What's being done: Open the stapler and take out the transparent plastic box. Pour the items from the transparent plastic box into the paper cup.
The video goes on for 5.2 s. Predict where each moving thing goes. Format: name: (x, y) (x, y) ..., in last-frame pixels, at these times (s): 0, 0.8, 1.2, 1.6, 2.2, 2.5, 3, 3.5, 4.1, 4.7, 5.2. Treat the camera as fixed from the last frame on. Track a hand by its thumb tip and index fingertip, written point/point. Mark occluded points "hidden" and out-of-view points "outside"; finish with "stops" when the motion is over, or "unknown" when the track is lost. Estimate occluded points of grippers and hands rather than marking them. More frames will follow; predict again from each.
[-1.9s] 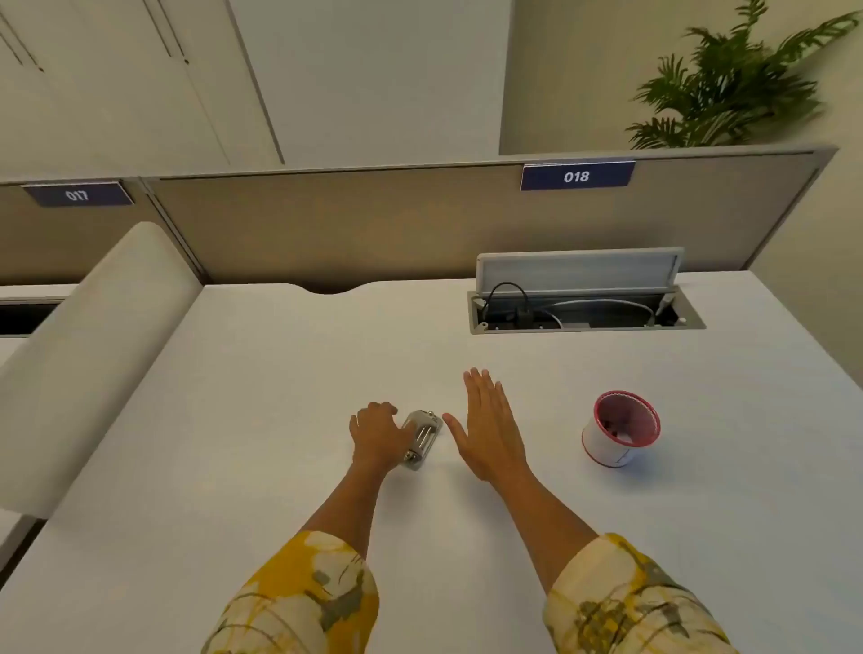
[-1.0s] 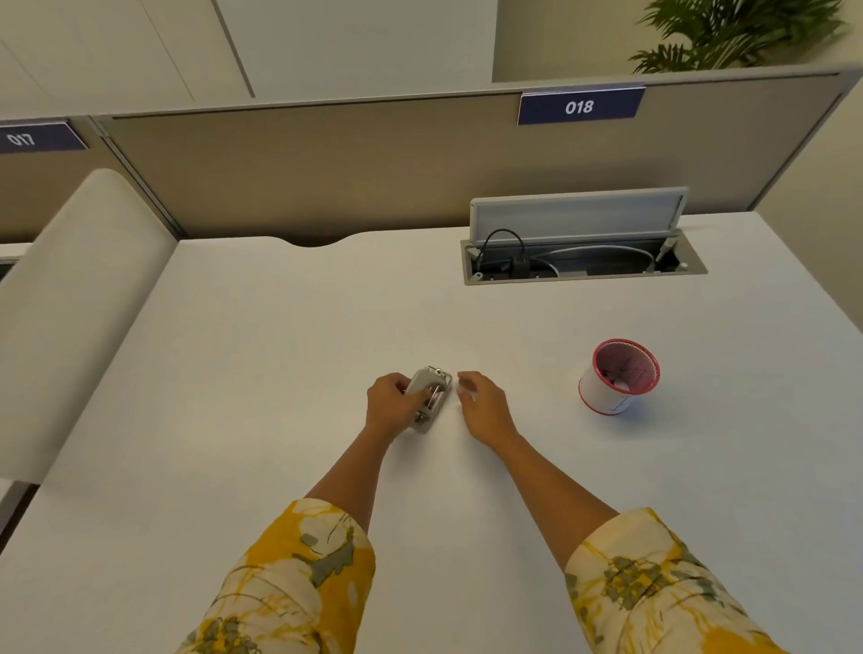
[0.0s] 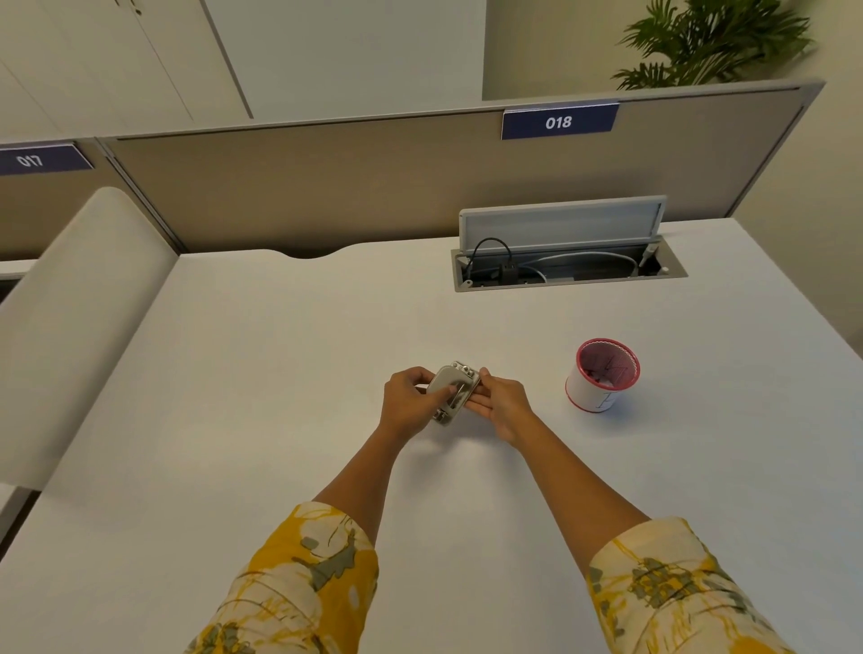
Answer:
grey metal hole punch (stapler): (454, 391) (464, 385) (476, 383) (473, 384) (482, 381) (495, 374) (495, 365) (502, 361) (507, 358) (512, 421) (518, 435)
transparent plastic box: hidden hidden hidden hidden hidden hidden (482, 376) (483, 380) (476, 378) (452, 381) (482, 383)
left hand: (456, 388)/(440, 390) (466, 377)/(453, 379) (449, 371)/(458, 367) (445, 365)/(477, 372) (449, 365)/(481, 374) (476, 372)/(500, 370) (480, 372)/(501, 373) (472, 379)/(490, 375) (459, 383)/(483, 377) (435, 389)/(456, 385) (466, 385)/(486, 386)
right hand: (481, 374)/(466, 381) (491, 361)/(480, 368) (460, 368)/(483, 351) (460, 376)/(478, 350) (465, 372)/(479, 350) (486, 351)/(497, 337) (502, 336)/(499, 337) (509, 353)/(511, 336) (529, 354)/(515, 343) (529, 412)/(516, 404) (534, 422)/(523, 414)

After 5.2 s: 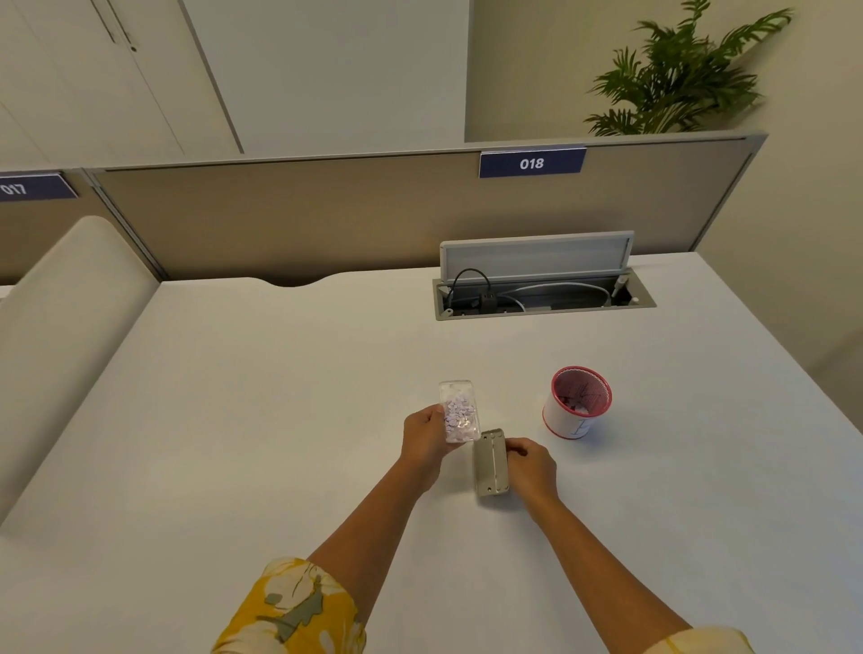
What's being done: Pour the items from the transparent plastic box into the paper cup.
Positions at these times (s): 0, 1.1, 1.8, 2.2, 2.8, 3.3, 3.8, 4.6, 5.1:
grey metal hole punch (stapler): (491, 463) (511, 474) stops
transparent plastic box: (460, 411) (566, 413) (595, 382) (585, 394) (586, 404) (592, 401) (588, 393) (598, 392) (575, 373)
left hand: (444, 414)/(464, 414) (539, 387)/(554, 415) (570, 423)/(566, 391) (571, 436)/(568, 397) (573, 439)/(569, 395) (573, 436)/(571, 397) (573, 436)/(570, 396) (574, 436)/(572, 397) (552, 401)/(548, 370)
right hand: (511, 449)/(501, 442) (599, 392)/(594, 399) (618, 361)/(618, 356) (593, 387)/(596, 373) (587, 403)/(586, 391) (610, 399)/(609, 388) (612, 409)/(613, 391) (632, 393)/(640, 380) (608, 389)/(614, 383)

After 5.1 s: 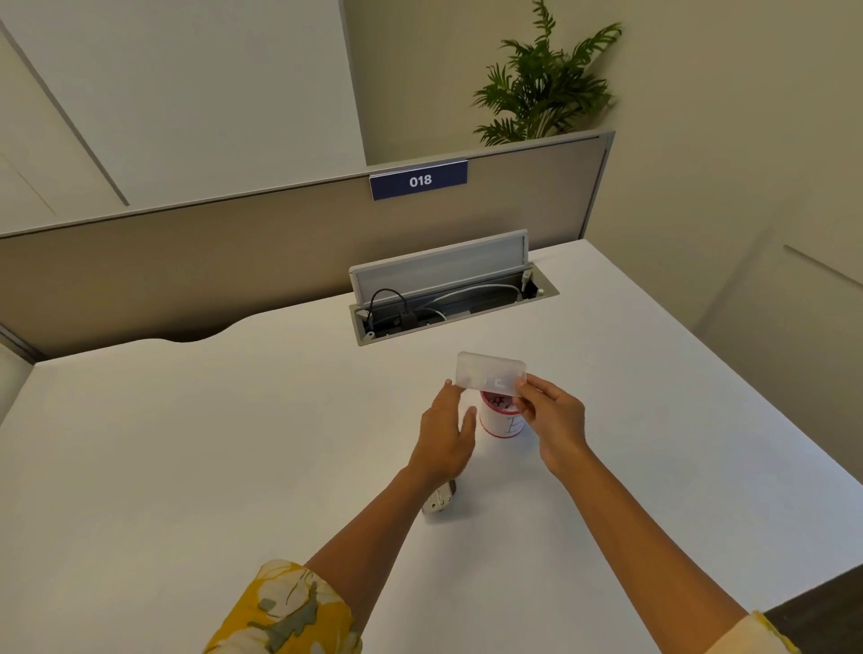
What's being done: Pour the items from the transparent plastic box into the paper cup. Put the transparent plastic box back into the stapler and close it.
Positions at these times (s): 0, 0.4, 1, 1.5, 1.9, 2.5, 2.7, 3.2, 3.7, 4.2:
grey metal hole punch (stapler): (440, 496) (440, 496) (440, 496) (418, 484) (404, 487) (374, 474) (368, 484) (372, 494) (391, 505) (397, 511)
transparent plastic box: (489, 373) (420, 433) (378, 457) (405, 477) (386, 481) (382, 471) hidden hidden hidden hidden
left hand: (473, 404)/(465, 375) (398, 400)/(431, 425) (387, 455)/(394, 457) (408, 469)/(415, 467) (387, 471)/(394, 469) (376, 462)/(396, 447) (365, 455)/(402, 447) (387, 455)/(404, 448) (401, 463)/(419, 456) (410, 473)/(423, 464)
right hand: (520, 382)/(525, 375) (439, 401)/(434, 395) (451, 443)/(442, 439) (442, 466)/(442, 476) (438, 467)/(436, 471) (403, 440)/(404, 434) (387, 442)/(395, 436) (392, 438)/(395, 438) (420, 452)/(412, 453) (423, 463)/(415, 458)

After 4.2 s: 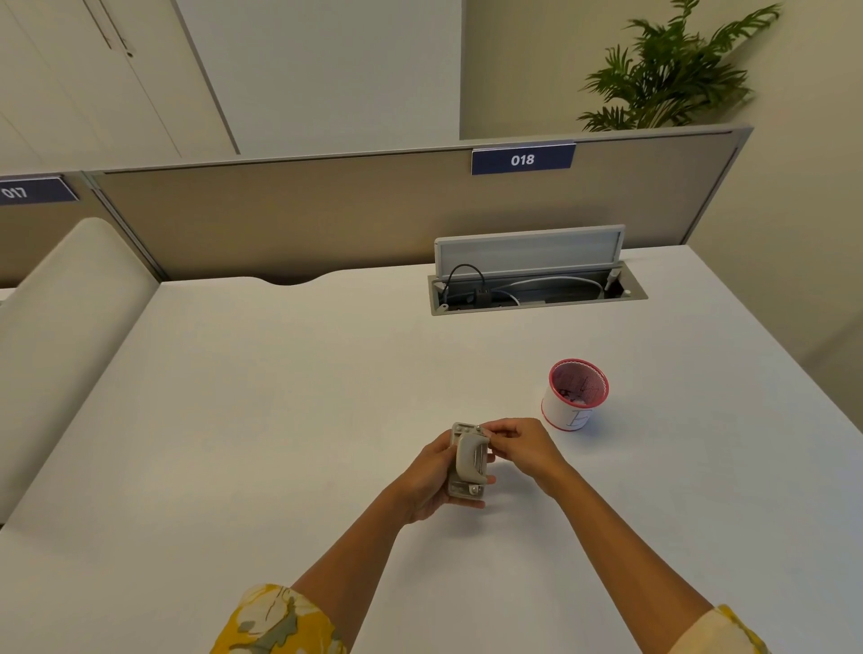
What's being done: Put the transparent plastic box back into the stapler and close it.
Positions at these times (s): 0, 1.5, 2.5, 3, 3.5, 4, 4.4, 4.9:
grey metal hole punch (stapler): (469, 461) (456, 427) (452, 415) (467, 412) (479, 414) (484, 416) (469, 433) (460, 427)
left hand: (470, 440)/(483, 435) (462, 442)/(457, 408) (460, 419)/(445, 401) (467, 425)/(459, 398) (449, 406)/(464, 399) (453, 406)/(466, 404) (444, 422)/(460, 427) (432, 420)/(446, 422)
right hand: (483, 434)/(477, 428) (480, 450)/(478, 435) (465, 436)/(469, 433) (483, 443)/(485, 432) (496, 448)/(494, 431) (502, 454)/(500, 430) (499, 450)/(493, 431) (487, 439)/(481, 418)

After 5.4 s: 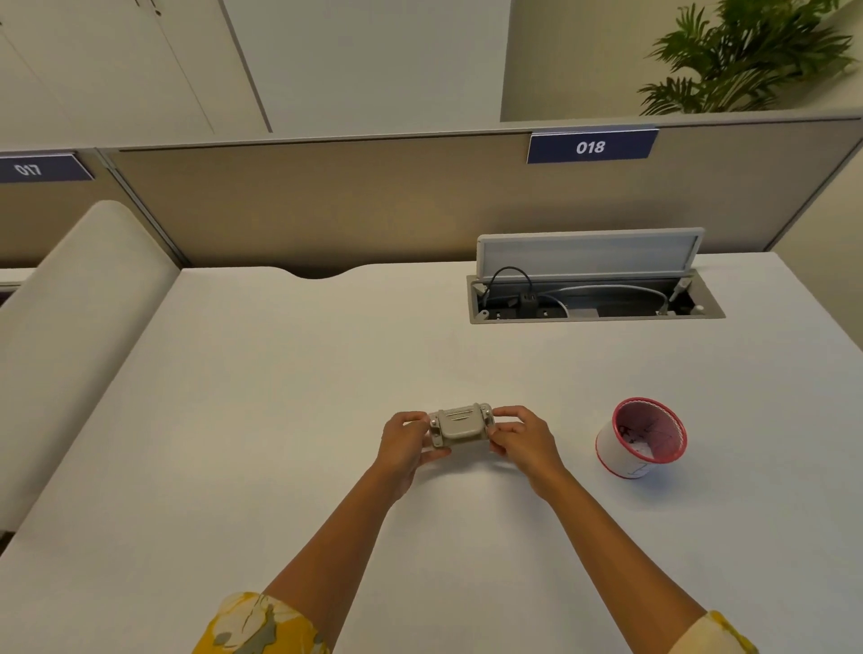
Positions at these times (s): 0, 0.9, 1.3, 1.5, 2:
grey metal hole punch (stapler): (461, 425) (427, 340) (423, 330) stops
left hand: (427, 424)/(432, 421) (424, 361)/(405, 330) (426, 359)/(397, 320) (431, 359)/(396, 318) (420, 358)/(393, 323)
right hand: (492, 435)/(492, 417) (458, 341)/(456, 334) (448, 341)/(451, 326) (448, 347)/(453, 326) (459, 363)/(461, 339)

